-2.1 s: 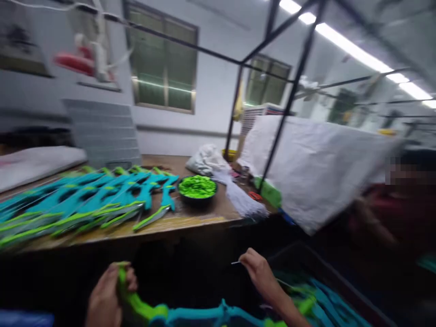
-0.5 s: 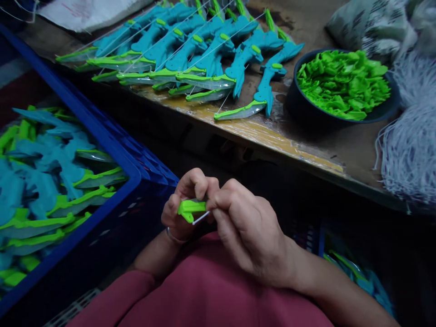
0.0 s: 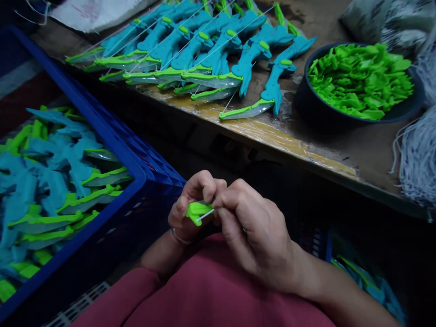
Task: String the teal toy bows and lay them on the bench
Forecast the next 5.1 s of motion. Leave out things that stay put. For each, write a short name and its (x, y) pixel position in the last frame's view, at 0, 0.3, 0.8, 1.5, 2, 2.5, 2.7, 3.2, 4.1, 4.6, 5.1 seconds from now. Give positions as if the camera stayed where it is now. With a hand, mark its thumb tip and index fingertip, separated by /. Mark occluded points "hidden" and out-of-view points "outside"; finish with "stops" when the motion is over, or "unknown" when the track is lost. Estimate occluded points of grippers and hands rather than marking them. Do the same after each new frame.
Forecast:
teal and green toy bow: (199, 213) (201, 213) (203, 211) (239, 210) (248, 236) (287, 245) (286, 237) (285, 228) (292, 239) (294, 247) (294, 247)
white bowstring: (206, 214) (209, 213) (211, 211) (216, 190) (243, 198) (269, 206) (272, 202) (281, 203) (284, 205) (280, 210) (278, 211)
left hand: (181, 198)/(207, 203) (183, 197)/(209, 204) (187, 194)/(211, 203) (206, 168)/(224, 185) (222, 161)/(228, 165) (245, 169)/(245, 171) (247, 163)/(245, 169) (253, 161)/(252, 165) (259, 166)/(253, 173) (259, 173)/(252, 179) (259, 173)/(254, 182)
right hand: (224, 213)/(214, 215) (226, 212)/(217, 214) (229, 212)/(219, 216) (224, 198)/(216, 187) (233, 172)/(226, 175) (280, 130)/(275, 134) (269, 155)/(266, 158) (254, 157)/(263, 162) (268, 164)/(270, 167) (267, 175)/(264, 179) (273, 177)/(275, 176)

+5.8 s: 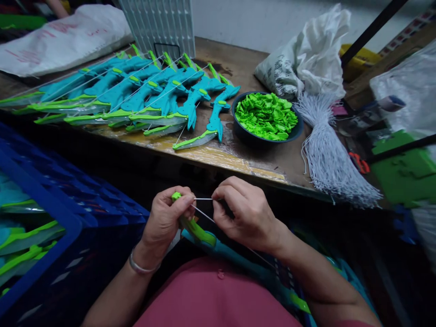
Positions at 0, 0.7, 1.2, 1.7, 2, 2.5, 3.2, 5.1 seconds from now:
teal and green toy bow: (245, 265) (232, 267) (267, 141) (200, 89) (197, 95) (194, 100) (185, 91) (178, 85)
white bowstring: (206, 213) (218, 221) hidden hidden hidden hidden hidden hidden
left hand: (196, 195)/(190, 207) (200, 193)/(195, 204) (92, 89)/(100, 105) (135, 97)/(144, 98) (152, 108)/(152, 109) (159, 139)/(155, 121) (151, 127)/(149, 115) unknown
right hand: (217, 198)/(213, 204) (234, 196)/(232, 206) (217, 199)/(208, 188) (226, 201)/(234, 201) (221, 201)/(226, 201) (201, 153)/(204, 129) (197, 135)/(193, 122) (250, 124)/(253, 122)

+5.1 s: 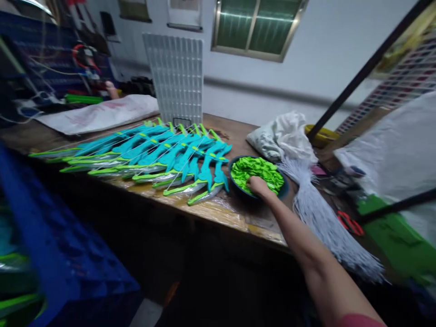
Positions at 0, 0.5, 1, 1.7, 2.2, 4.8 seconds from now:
teal and green toy bow: hidden (116, 217) (164, 218) (188, 211) (207, 216) hidden
small green plastic cap: hidden hidden (255, 172) (204, 215) (210, 217) hidden

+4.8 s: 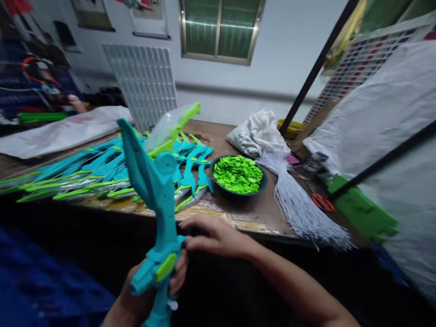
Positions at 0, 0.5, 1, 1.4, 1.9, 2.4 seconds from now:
teal and green toy bow: hidden (143, 216) (150, 236) (180, 242) (184, 245) (194, 252)
small green plastic cap: hidden hidden hidden (181, 248) (188, 246) (201, 257)

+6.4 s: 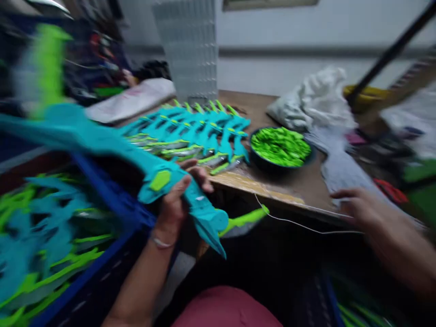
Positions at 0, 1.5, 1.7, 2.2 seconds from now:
teal and green toy bow: (162, 177) (183, 219) stops
left hand: (192, 177)/(198, 168) (207, 221)/(203, 211) stops

